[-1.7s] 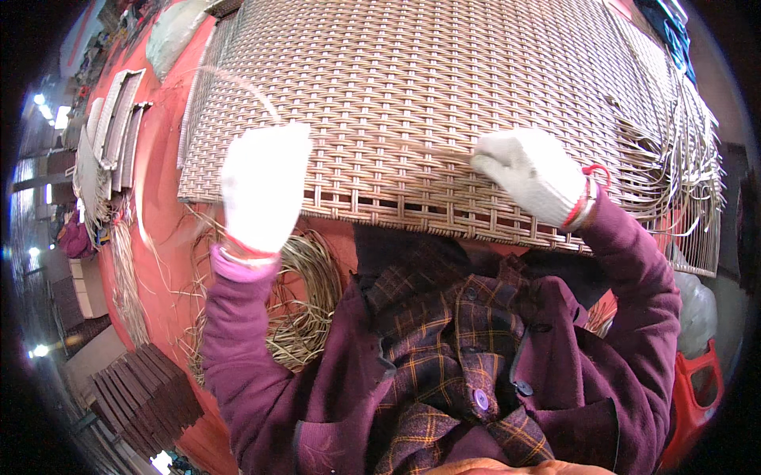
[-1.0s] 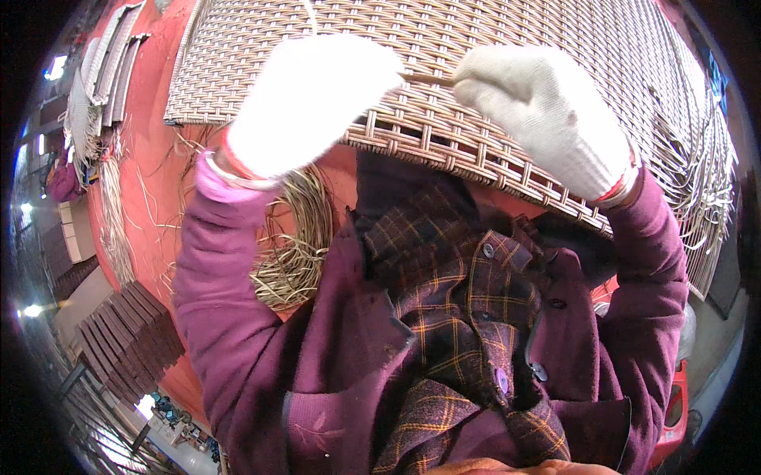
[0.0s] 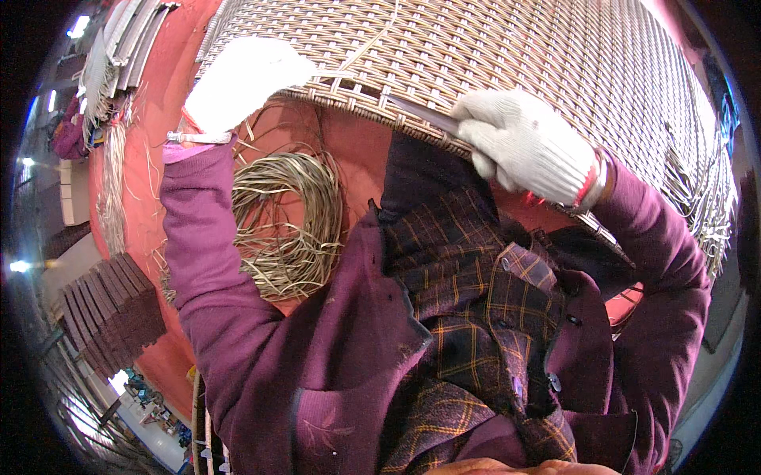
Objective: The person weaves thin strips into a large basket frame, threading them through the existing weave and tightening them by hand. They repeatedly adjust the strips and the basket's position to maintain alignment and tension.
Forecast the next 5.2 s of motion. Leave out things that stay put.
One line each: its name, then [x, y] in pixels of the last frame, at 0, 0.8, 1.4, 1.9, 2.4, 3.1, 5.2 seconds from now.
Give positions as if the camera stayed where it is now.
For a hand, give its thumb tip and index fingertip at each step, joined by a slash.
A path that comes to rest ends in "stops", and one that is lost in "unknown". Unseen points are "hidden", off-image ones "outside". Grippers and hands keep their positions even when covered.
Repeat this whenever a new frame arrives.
thin rattan strip: [333, 74] [337, 79] [345, 78] [363, 66] [384, 38] [377, 27] [368, 85]
metal weaving tool with red loop: [430, 115] [395, 95] [387, 89] [394, 91] [460, 79] [483, 81] [420, 98]
large woven basket panel: [493, 65] [489, 48] [500, 50] [507, 44] [516, 89] [514, 82] [511, 70]
left hand: [281, 80]/[302, 67] [288, 82]/[315, 68] [306, 81]/[330, 74] [335, 80]/[355, 69] [372, 86]/[371, 68] [372, 79]/[365, 73] [327, 83]/[350, 77]
right hand: [467, 130]/[457, 138] [417, 103]/[428, 101] [430, 112]/[421, 97] [415, 107]/[416, 94] [481, 99]/[488, 105] [498, 102]/[501, 129] [422, 98]/[438, 96]

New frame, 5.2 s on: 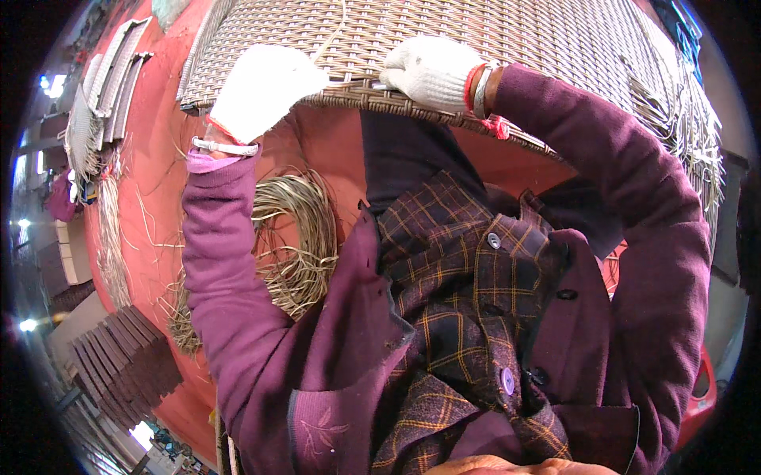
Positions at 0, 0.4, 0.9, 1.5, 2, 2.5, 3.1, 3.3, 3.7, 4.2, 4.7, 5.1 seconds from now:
thin rattan strip: [333, 83] [342, 80] [345, 80] [371, 71] [449, 90] [380, 85] [381, 85] [378, 85] [382, 81] [413, 76] [492, 87] [431, 86]
metal weaving tool with red loop: [382, 85] [382, 85] [380, 85] [382, 74] [479, 95] [449, 90] [421, 86] [421, 85] [424, 82] [426, 77] [518, 78] [500, 103]
large woven basket panel: [458, 42] [459, 36] [468, 34] [475, 33] [474, 56] [457, 51] [456, 50] [459, 51] [459, 47] [463, 38] [485, 58] [480, 63]
left hand: [296, 87]/[316, 79] [314, 84]/[327, 76] [323, 83]/[325, 77] [355, 78]/[347, 68] [399, 84]/[410, 72] [360, 77]/[348, 78] [356, 89]/[356, 85] [353, 87]/[353, 82] [361, 85]/[361, 80] [399, 80]/[391, 75] [439, 92]/[449, 82] [390, 90]/[403, 84]
right hand: [383, 84]/[399, 82] [383, 84]/[396, 83] [382, 83]/[397, 83] [383, 74]/[391, 73] [495, 103]/[502, 116] [482, 102]/[485, 90] [435, 90]/[437, 87] [437, 88]/[438, 86] [432, 83]/[436, 82] [429, 81]/[442, 77] [536, 106]/[538, 106] [528, 115]/[528, 113]

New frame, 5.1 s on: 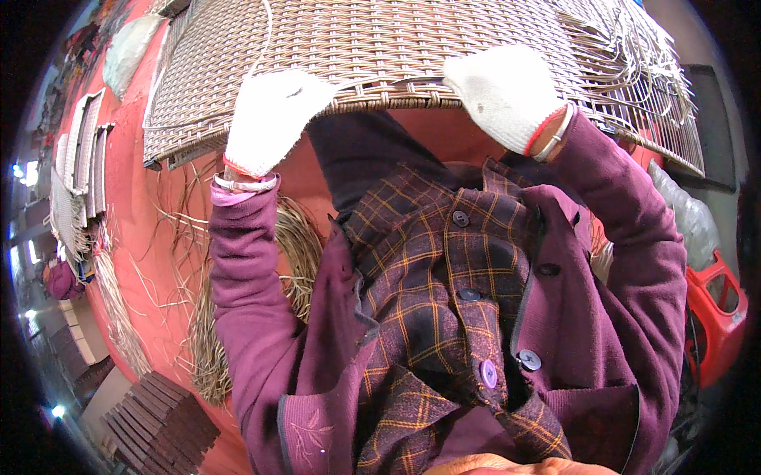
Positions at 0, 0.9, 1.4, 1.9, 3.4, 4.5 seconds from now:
thin rattan strip: [354, 83] [362, 86] [375, 78] [403, 69] [418, 75] [412, 78]
metal weaving tool with red loop: [426, 78] [395, 77] [400, 68] [419, 61] [472, 82] [421, 76]
large woven basket panel: [398, 47] [402, 40] [401, 33] [409, 37] [419, 41] [402, 39]
left hand: [317, 99]/[327, 90] [341, 92]/[346, 86] [370, 79]/[361, 79] [366, 87]/[368, 78] [388, 82]/[382, 79] [398, 84]/[396, 79]
right hand: [456, 81]/[457, 79] [404, 79]/[409, 77] [397, 85]/[398, 77] [439, 72]/[446, 71] [495, 88]/[496, 88] [431, 83]/[433, 81]

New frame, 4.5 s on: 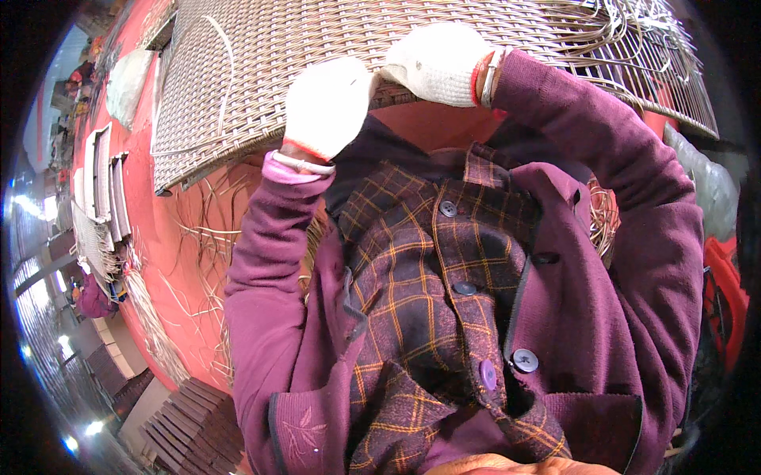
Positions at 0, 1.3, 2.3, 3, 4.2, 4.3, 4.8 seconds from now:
thin rattan strip: [376, 75] [443, 31] [422, 76] [473, 56] [529, 61] [522, 62] [517, 69]
metal weaving tool with red loop: [385, 71] [479, 74] [443, 66] [526, 70] [559, 53] [550, 64] [555, 82]
large woven basket panel: [357, 38] [384, 24] [371, 36] [402, 16] [403, 7] [402, 6] [436, 6]
left hand: [362, 84]/[360, 80] [412, 52]/[419, 54] [400, 90]/[412, 76] [437, 70]/[451, 58] [466, 69]/[480, 52] [485, 69]/[497, 54] [487, 76]/[489, 72]
right hand: [396, 76]/[400, 73] [506, 81]/[508, 78] [445, 72]/[450, 70] [550, 81]/[550, 77] [564, 63]/[553, 70] [585, 78]/[586, 91] [581, 91]/[584, 90]

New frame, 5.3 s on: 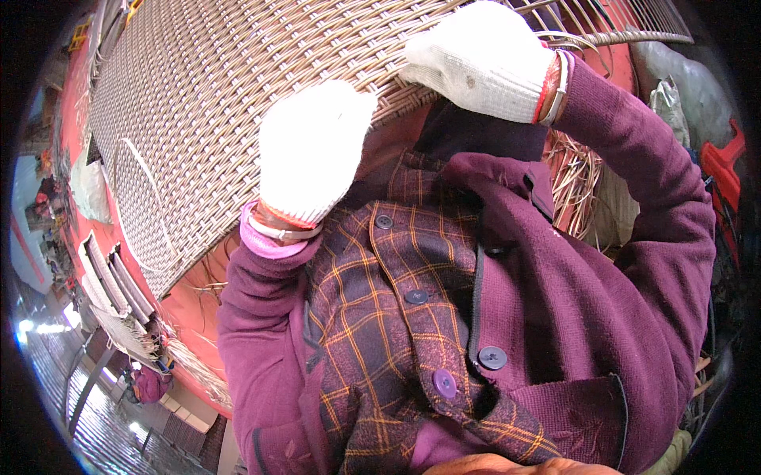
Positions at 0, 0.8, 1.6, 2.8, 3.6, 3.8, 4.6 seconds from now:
thin rattan strip: [383, 88] [525, 44] [583, 51] [447, 61] [575, 33] [567, 9] [478, 47]
metal weaving tool with red loop: [404, 71] [565, 72] [571, 49] [454, 40] [563, 10] outside [585, 35]
large woven basket panel: [268, 71] [302, 32] outside [289, 32] outside stops
left hand: [360, 119]/[365, 99] [436, 73]/[438, 59] [547, 56]/[540, 47] [404, 83]/[392, 91] [506, 32]/[511, 24] [498, 24]/[501, 27] [425, 32]/[430, 47]
right hand: [420, 77]/[438, 72] outside outside [478, 50]/[477, 43] [595, 38]/[593, 45] [584, 37]/[586, 41] [581, 51]/[599, 53]

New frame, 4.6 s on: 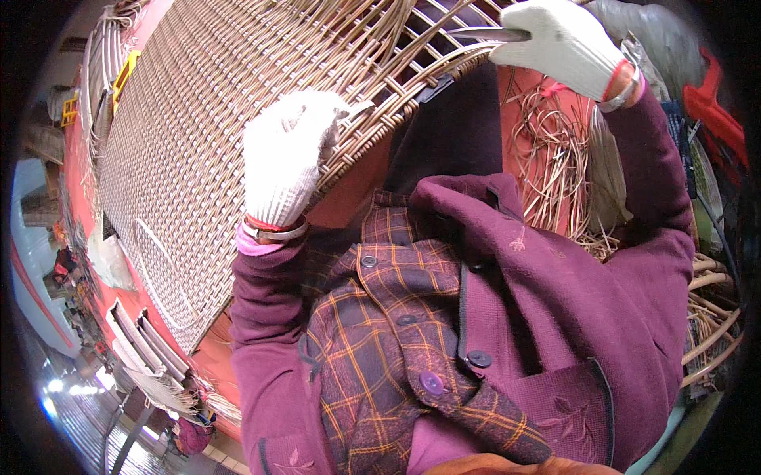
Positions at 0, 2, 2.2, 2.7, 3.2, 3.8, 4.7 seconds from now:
thin rattan strip: [360, 108] [306, 182] [306, 182] [162, 304] [189, 323] [215, 298] [215, 298]
metal weaving tool with red loop: [490, 34] [388, 72] [395, 72] [368, 48] [347, 61] [386, 151] outside
large woven basket panel: [232, 101] [235, 154] [226, 155] [222, 212] [215, 199] [172, 153] [208, 224]
left hand: [330, 102]/[343, 110] [286, 178]/[264, 157] [291, 179]/[270, 159] [192, 306]/[183, 299] [172, 349]/[167, 344] [281, 222]/[258, 173] [218, 269]/[209, 261]
right hand: [488, 54]/[513, 46] [413, 73]/[409, 61] [424, 78]/[420, 61] [366, 79]/[385, 90] [355, 76]/[369, 80] [405, 138]/[414, 122] [437, 5]/outside

